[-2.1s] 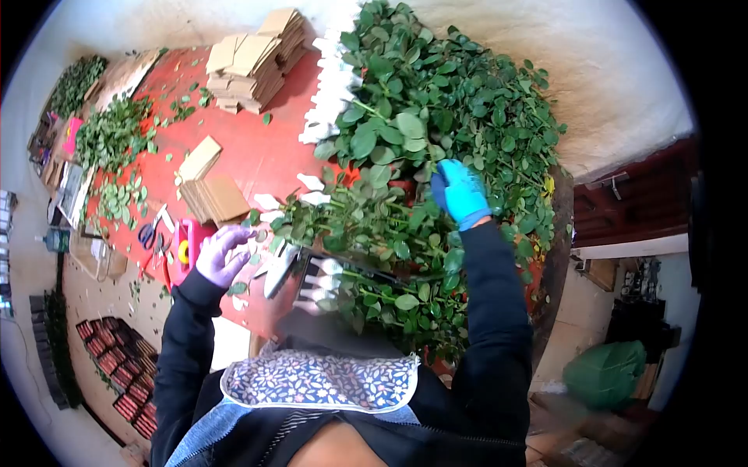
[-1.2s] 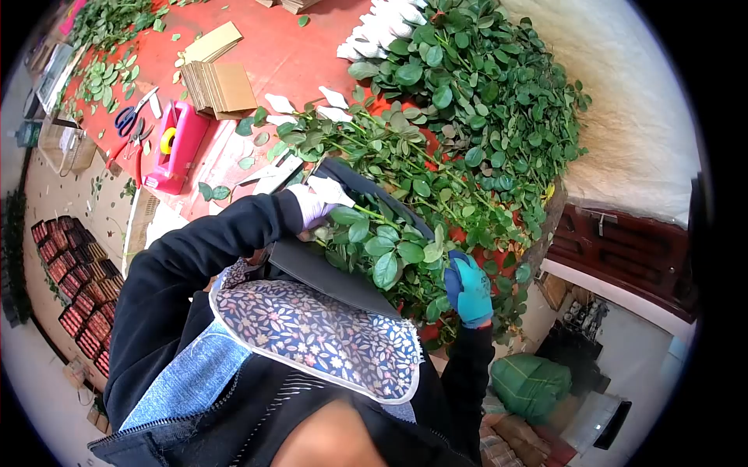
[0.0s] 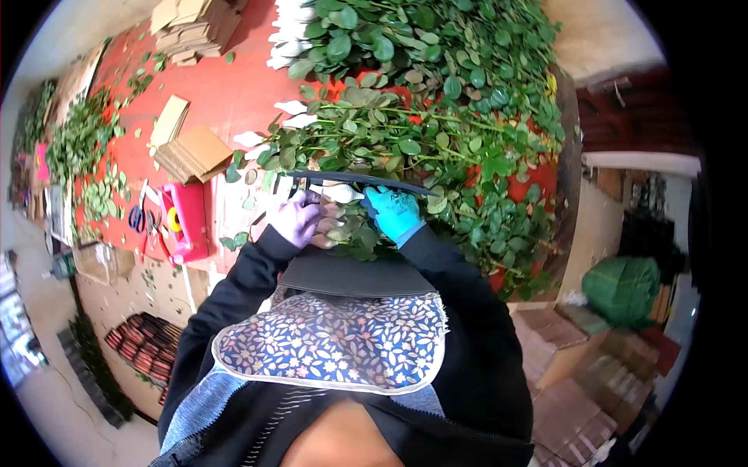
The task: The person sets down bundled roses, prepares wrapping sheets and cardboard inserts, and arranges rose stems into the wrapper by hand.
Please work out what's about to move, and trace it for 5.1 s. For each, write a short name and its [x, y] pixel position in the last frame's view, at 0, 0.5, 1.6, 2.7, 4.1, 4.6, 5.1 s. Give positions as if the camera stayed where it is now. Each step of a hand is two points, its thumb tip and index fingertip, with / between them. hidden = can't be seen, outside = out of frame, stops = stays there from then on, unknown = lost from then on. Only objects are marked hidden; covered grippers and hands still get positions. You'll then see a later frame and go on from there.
white mesh bud sleeve: [339, 193] [348, 194] hidden hidden hidden [254, 257] hidden
left hand: [317, 223]/[328, 211] [350, 217]/[353, 206] [319, 199]/[314, 197] [313, 226]/[311, 225] [309, 238]/[307, 237] [237, 265]/[234, 263] [264, 260]/[272, 253]
right hand: [365, 203]/[367, 197] [375, 210]/[376, 202] [372, 203]/[372, 189] [372, 203]/[370, 189] [343, 244]/[349, 243] stops

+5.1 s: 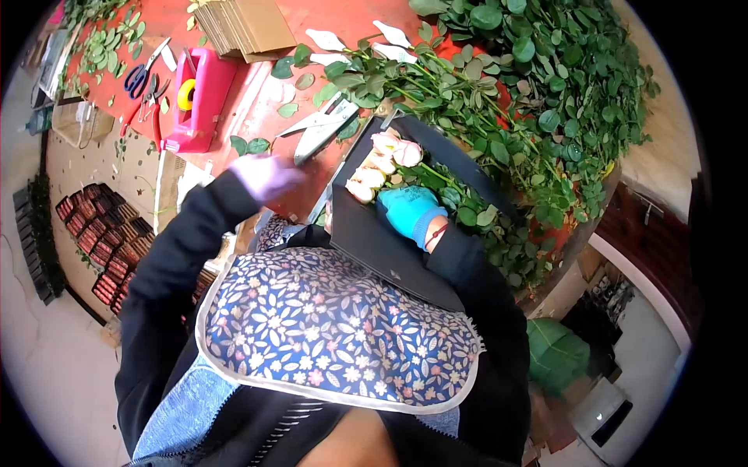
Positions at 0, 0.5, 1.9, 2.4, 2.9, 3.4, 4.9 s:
pale pink rose with leafy stem: [430, 170] [430, 170] [426, 164] [420, 167] [411, 173] [408, 166] [406, 163]
left hand: [287, 187]/[298, 181] [349, 199]/[357, 197] [383, 166]/[377, 187] [366, 187]/[375, 182] [369, 180]/[376, 181] [371, 180]/[383, 171] [361, 179]/[385, 181]
right hand: [383, 205]/[384, 205] [391, 195]/[401, 195] [396, 183]/[399, 173] [425, 176]/[435, 165] [414, 205]/[412, 203] [404, 187]/[412, 166] [414, 175]/[411, 151]

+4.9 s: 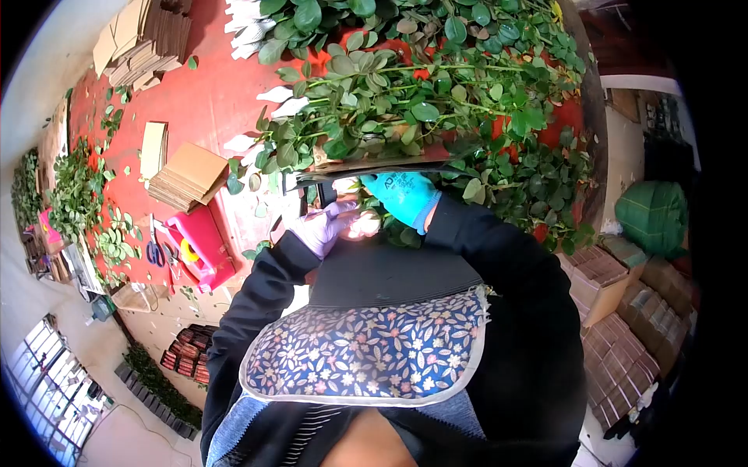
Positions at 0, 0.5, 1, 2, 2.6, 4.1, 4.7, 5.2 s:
left hand: [338, 227]/[357, 215] [350, 213]/[357, 201] [349, 212]/[362, 199] [353, 229]/[360, 210] [346, 228]/[358, 214] [286, 226]/[292, 213] [301, 224]/[307, 215] [329, 231]/[332, 223]
right hand: [380, 188]/[363, 172] [380, 192]/[369, 176] [379, 222]/[389, 206] [376, 194]/[367, 170] [375, 184]/[359, 166] [370, 193]/[359, 175] [361, 190]/[353, 168] [365, 211]/[362, 191]

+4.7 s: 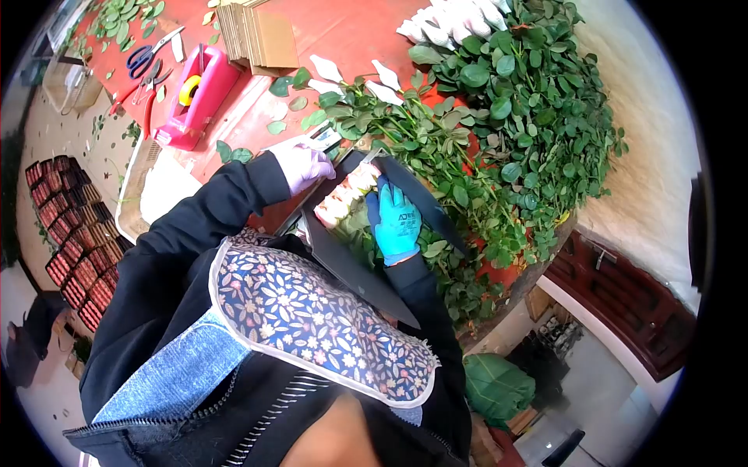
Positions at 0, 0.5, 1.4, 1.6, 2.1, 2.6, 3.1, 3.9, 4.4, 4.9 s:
left hand: [320, 176]/[331, 175] [314, 199]/[319, 195] [315, 204]/[318, 199] [316, 197]/[323, 192] [331, 182]/[348, 167] [330, 181]/[346, 168] [351, 199]/[374, 188] [261, 242]/[282, 230] [288, 177]/[295, 160] [268, 254]/[274, 254]
right hand: [372, 196]/[383, 178] [377, 216]/[385, 201] [364, 214]/[385, 198] [362, 217]/[384, 198] [369, 215]/[387, 197] [374, 214]/[387, 198] [377, 211]/[385, 203] [412, 303]/[404, 289] [372, 352]/[367, 341] [322, 345]/[315, 334]

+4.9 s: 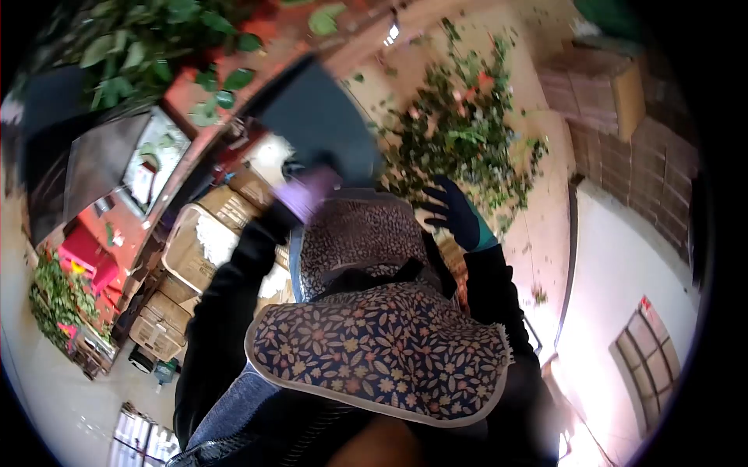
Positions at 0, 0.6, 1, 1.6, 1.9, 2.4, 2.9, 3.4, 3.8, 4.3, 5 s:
black corrugated wrapping sheet: [318, 120] [399, 95] [381, 82] hidden hidden outside [225, 39] [253, 33] [222, 43] [236, 37] [266, 7]
brown cardboard insert: hidden hidden hidden hidden hidden hidden hidden hidden hidden [95, 228] [255, 127]
left hand: [320, 187]/[325, 176] [343, 168]/[364, 144] [337, 174]/[346, 143] [208, 250]/[107, 227] [69, 176]/[42, 163] [240, 132]/[226, 139] [259, 152]/[243, 158] [259, 153]/[241, 151] [180, 125]/[167, 138] [97, 228]/[75, 258] [255, 145]/[244, 143]
right hand: [447, 193]/[434, 182] [478, 84]/[461, 55] [469, 42]/[434, 21] unknown

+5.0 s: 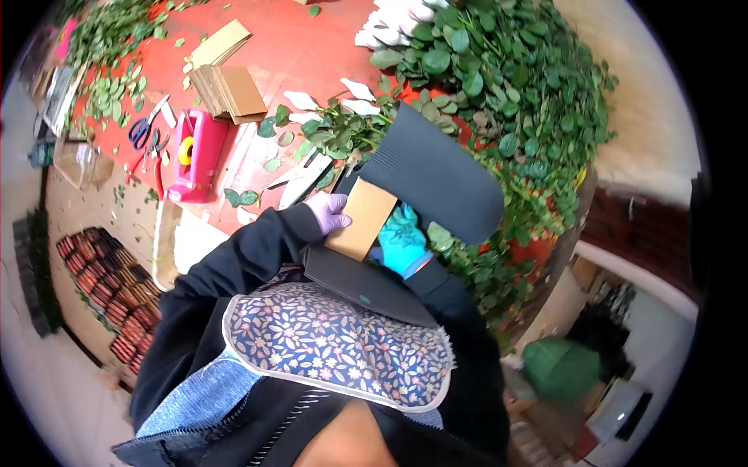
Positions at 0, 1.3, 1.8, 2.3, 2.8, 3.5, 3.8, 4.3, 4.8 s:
rose with white mesh sleeve: hidden hidden hidden hidden hidden [494, 88] [601, 112] [388, 258] [378, 261]
left hand: [351, 222]/[345, 215] [310, 195]/[308, 193] [352, 215]/[362, 189] [345, 221]/[357, 190] [354, 223]/[369, 193] [352, 223]/[366, 194] [351, 214]/[360, 194] [349, 213]/[368, 196] [341, 238]/[368, 191]
right hand: [372, 251]/[375, 221] [363, 239]/[363, 201] [372, 239]/[376, 213] [430, 187]/[412, 171] [416, 168]/[407, 156] [526, 109]/[525, 91] [612, 162]/[632, 129] [413, 273]/[412, 263] [405, 275]/[403, 272]

